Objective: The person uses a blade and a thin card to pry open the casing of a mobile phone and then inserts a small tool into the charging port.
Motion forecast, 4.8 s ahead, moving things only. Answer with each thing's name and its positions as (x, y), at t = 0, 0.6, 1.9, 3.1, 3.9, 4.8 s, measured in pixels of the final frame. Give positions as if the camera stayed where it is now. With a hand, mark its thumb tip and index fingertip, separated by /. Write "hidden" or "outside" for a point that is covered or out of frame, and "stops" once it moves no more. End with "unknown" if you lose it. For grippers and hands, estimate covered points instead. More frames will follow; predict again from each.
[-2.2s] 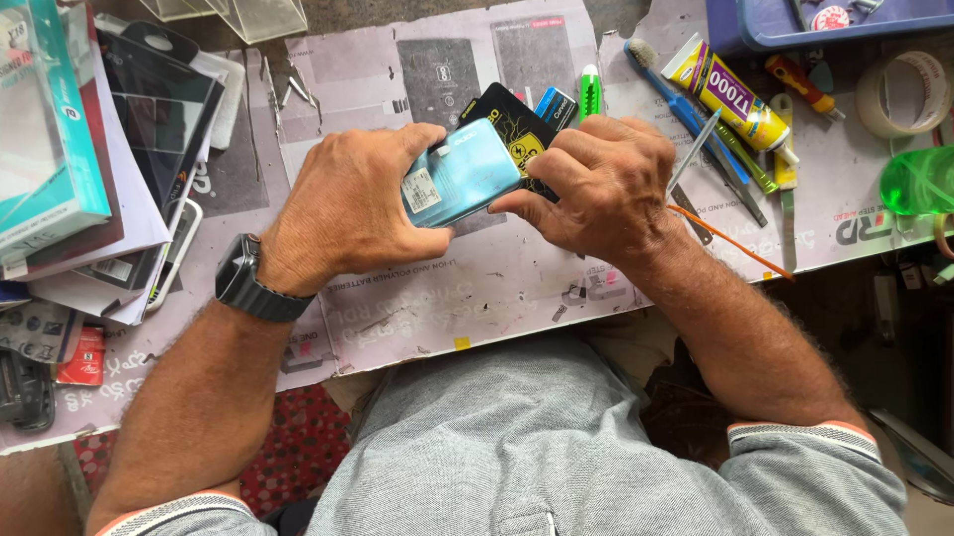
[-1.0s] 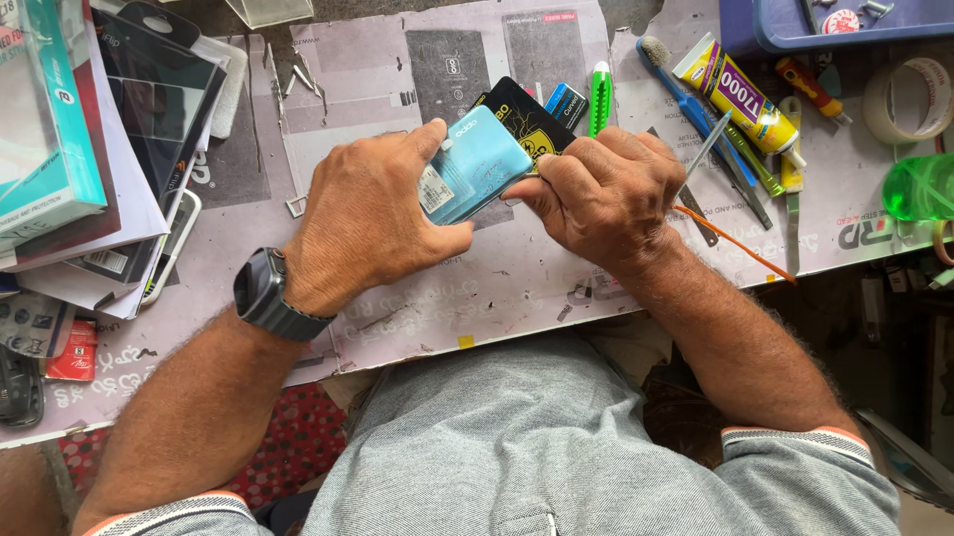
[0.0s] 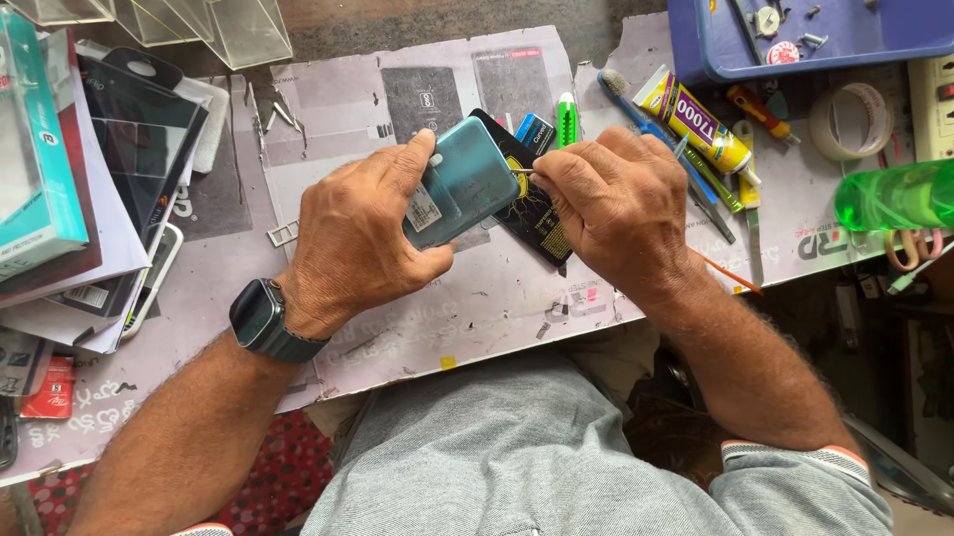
teal-blue smartphone: (447, 191) (450, 197) (447, 184) (446, 186) (441, 176) (427, 179)
small thin metal blade: (523, 171) (525, 195) (501, 188) (503, 181) hidden hidden
left hand: (441, 240)/(425, 133) (447, 244)/(438, 136) (455, 227)/(410, 126) (456, 216)/(495, 154) (447, 201)/(485, 139) (441, 210)/(481, 145)
right hand: (531, 179)/(544, 171) (530, 198)/(540, 190) (499, 191)/(510, 193) (470, 211)/(507, 203) (574, 194)/(596, 159) (531, 179)/(549, 133)

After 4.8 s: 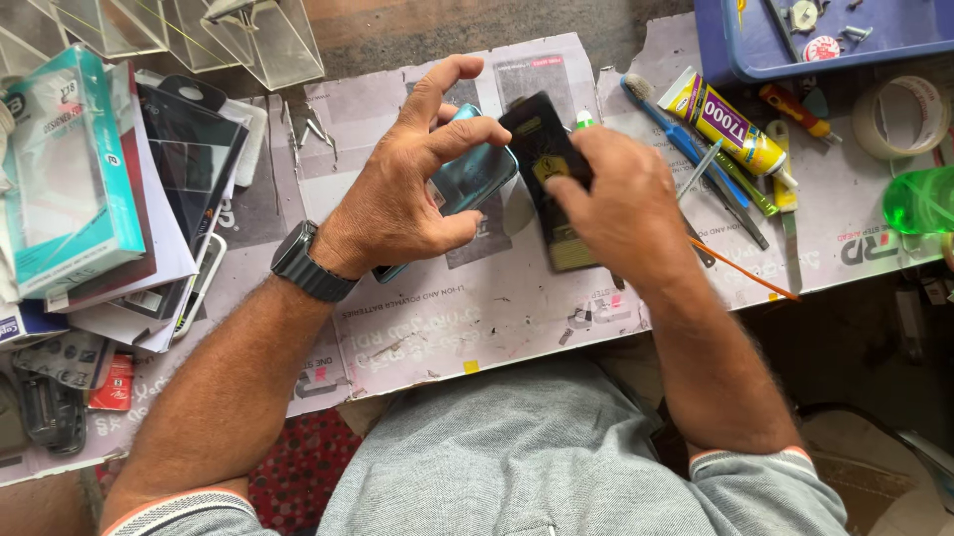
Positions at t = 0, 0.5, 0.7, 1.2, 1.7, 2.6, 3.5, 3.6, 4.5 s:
teal-blue smartphone: (452, 182) (455, 176) (455, 173) (458, 174) (469, 175) (454, 177) (459, 175) (460, 174) (478, 194)
black and yellow MEIBO screen protector card: (555, 180) (586, 177) (577, 166) (568, 161) (551, 161) (546, 169) (533, 170) (532, 172) (541, 194)
left hand: (465, 211)/(503, 149) (472, 211)/(503, 142) (472, 210)/(503, 138) (477, 209)/(506, 138) (492, 202)/(483, 80) (450, 227)/(429, 128) (451, 221)/(428, 126) (455, 223)/(427, 126) (459, 236)/(456, 141)
right hand: (553, 182)/(570, 138) (572, 174)/(571, 118) (563, 167)/(567, 111) (554, 161)/(566, 103) (529, 157)/(533, 111) (532, 157)/(530, 123) (534, 166)/(531, 134) (537, 165)/(529, 132) (546, 138)/(540, 133)

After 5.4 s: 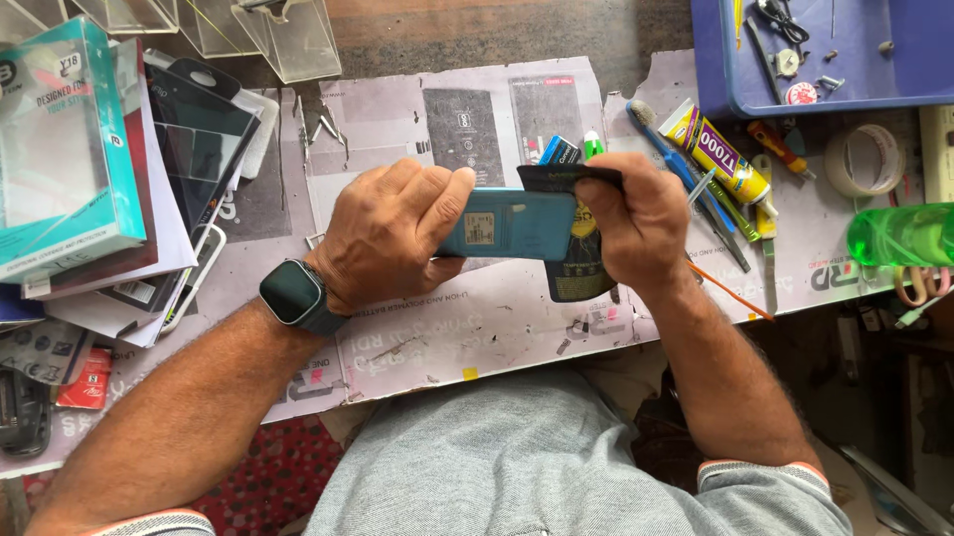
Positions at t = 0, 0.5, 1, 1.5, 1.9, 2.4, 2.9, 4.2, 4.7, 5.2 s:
teal-blue smartphone: (486, 223) (489, 228) (486, 208) (474, 190) (473, 185) (469, 185) (468, 183) (465, 177) (466, 179) (505, 220)
black and yellow MEIBO screen protector card: (578, 226) (582, 234) (562, 205) (550, 167) (543, 155) (543, 152) (548, 156) (527, 152) (525, 161) (570, 223)
left hand: (462, 248)/(472, 174) (469, 241)/(479, 175) (465, 233)/(459, 156) (463, 231)/(439, 152) (465, 227)/(433, 151) (458, 238)/(432, 141) (461, 227)/(426, 136) (465, 223)/(425, 134) (466, 222)/(426, 137) (476, 248)/(477, 165)
right hand: (581, 185)/(586, 174) (580, 192)/(587, 182) (592, 158)/(586, 150) (557, 203)/(560, 182) (545, 194)/(542, 186) (541, 198)/(537, 196) (535, 200)/(535, 198) (517, 200)/(518, 197) (511, 208)/(512, 206) (585, 172)/(594, 161)

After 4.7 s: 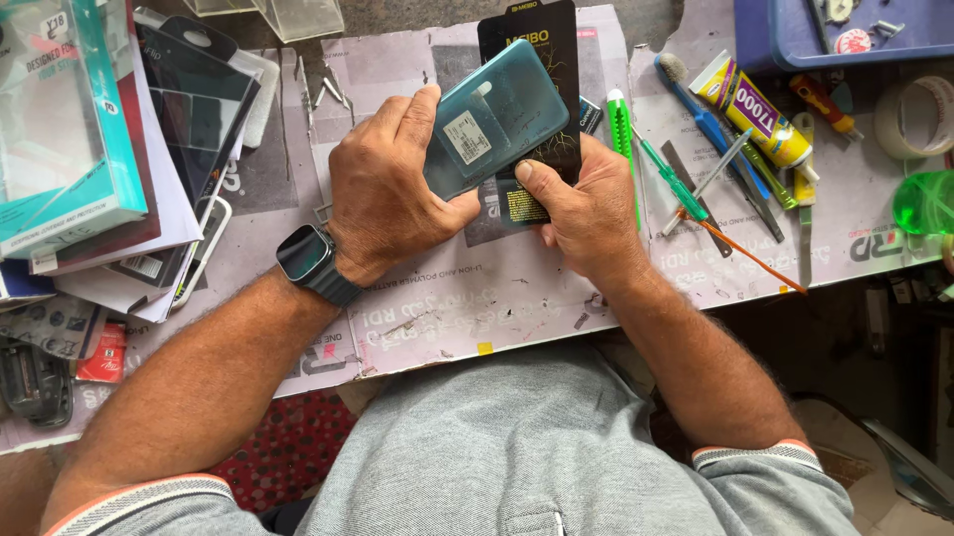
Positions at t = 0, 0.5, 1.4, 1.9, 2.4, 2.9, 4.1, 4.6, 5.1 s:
teal-blue smartphone: (474, 132) (516, 177) (523, 200) (523, 204) (519, 209) (525, 199) (524, 227) stops
black and yellow MEIBO screen protector card: (538, 113) (584, 182) (604, 192) (597, 194) (589, 197) (592, 165) (595, 200) (593, 202) (586, 200)
left hand: (474, 180)/(432, 84) (484, 208)/(487, 114) (491, 216)/(505, 147) (479, 229)/(504, 155) (479, 220)/(504, 156) (502, 217)/(504, 149) (479, 212)/(512, 166) (474, 223)/(507, 169) (481, 230)/(514, 173)
right hand: (522, 166)/(522, 163) (603, 126)/(613, 114) (585, 136)/(614, 130) (572, 138)/(598, 134) (552, 152)/(577, 142) (630, 160)/(631, 124) (574, 175)/(589, 166) (568, 173)/(591, 161) (552, 177)/(572, 162)

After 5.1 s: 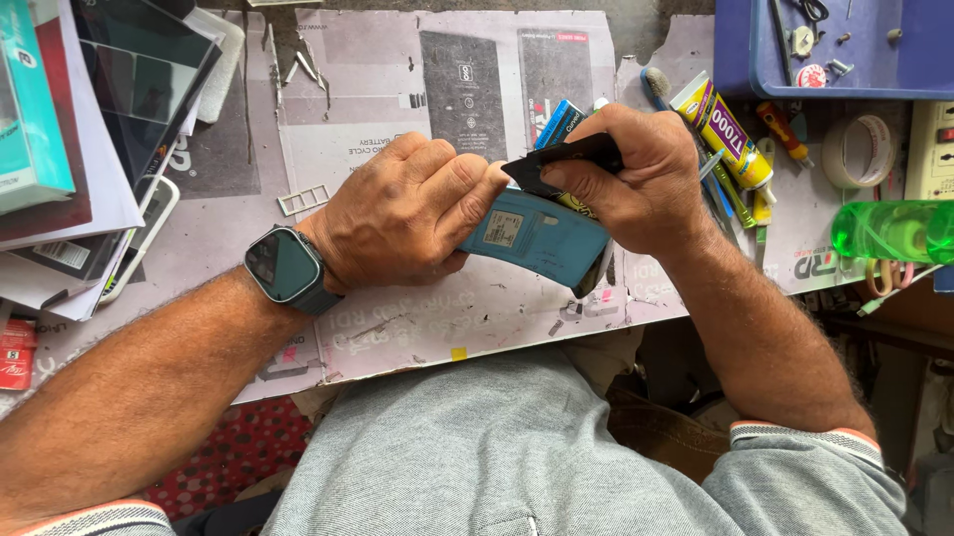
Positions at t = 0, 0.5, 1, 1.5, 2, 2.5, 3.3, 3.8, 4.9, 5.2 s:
teal-blue smartphone: (514, 229) (513, 223) (490, 161) (492, 143) (495, 139) (493, 119) (482, 119) (481, 117) (489, 128) (497, 122)
black and yellow MEIBO screen protector card: (575, 203) (578, 196) (539, 134) (531, 131) (528, 129) (543, 122) (547, 123) (546, 136) (527, 145) (543, 145)
left hand: (460, 225)/(503, 169) (453, 233)/(500, 158) (467, 207)/(459, 99) (455, 201)/(449, 80) (459, 198)/(455, 84) (458, 182)/(441, 68) (453, 185)/(426, 82) (453, 183)/(430, 84) (461, 195)/(435, 83) (461, 191)/(431, 98)
right hand: (542, 175)/(563, 161) (578, 154)/(573, 163) (589, 170)/(604, 101) (541, 185)/(551, 128) (545, 166)/(574, 94) (532, 165)/(532, 145) (531, 158)/(526, 139) (527, 173)/(525, 153) (518, 179)/(514, 158) (531, 181)/(525, 157)

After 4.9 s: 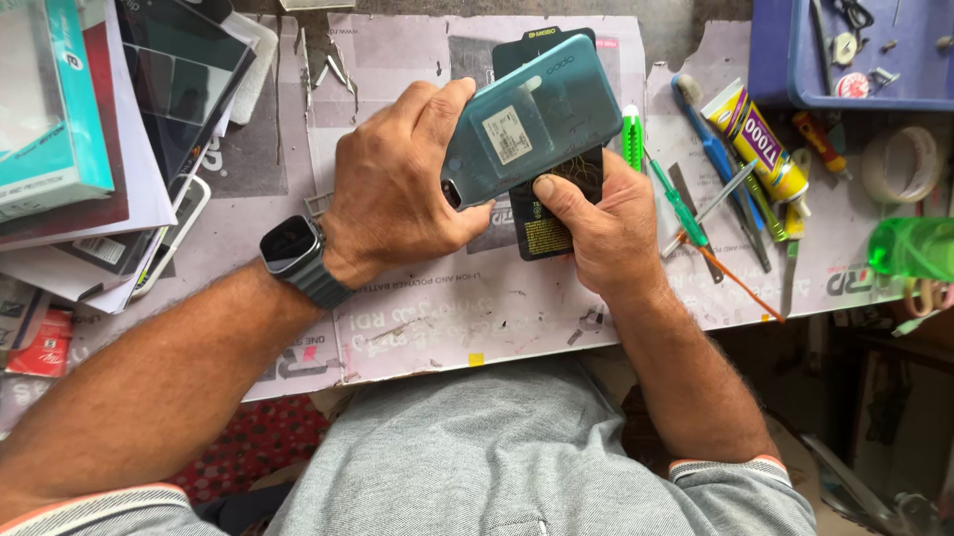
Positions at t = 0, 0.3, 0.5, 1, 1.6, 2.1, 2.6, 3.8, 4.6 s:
teal-blue smartphone: (516, 128) (524, 122) (528, 136) (504, 111) (449, 98) (470, 67) (463, 83) (455, 113) (460, 101)
black and yellow MEIBO screen protector card: (553, 146) (570, 146) (561, 150) (534, 158) (461, 144) (474, 123) (457, 138) (456, 161) (540, 152)
left hand: (483, 194)/(464, 80) (484, 191)/(459, 96) (488, 192)/(472, 95) (465, 158)/outside (408, 70)/(411, 45) (458, 38)/outside (447, 26)/outside (406, 38)/outside (400, 23)/(417, 9)
right hand: (543, 181)/(539, 158) (556, 183)/(550, 158) (660, 165)/(627, 140) (604, 90)/(608, 74) (549, 109)/(556, 108) (554, 79)/(562, 82) (546, 102)/(557, 98) (534, 117)/(531, 125) (527, 120)/(536, 116)

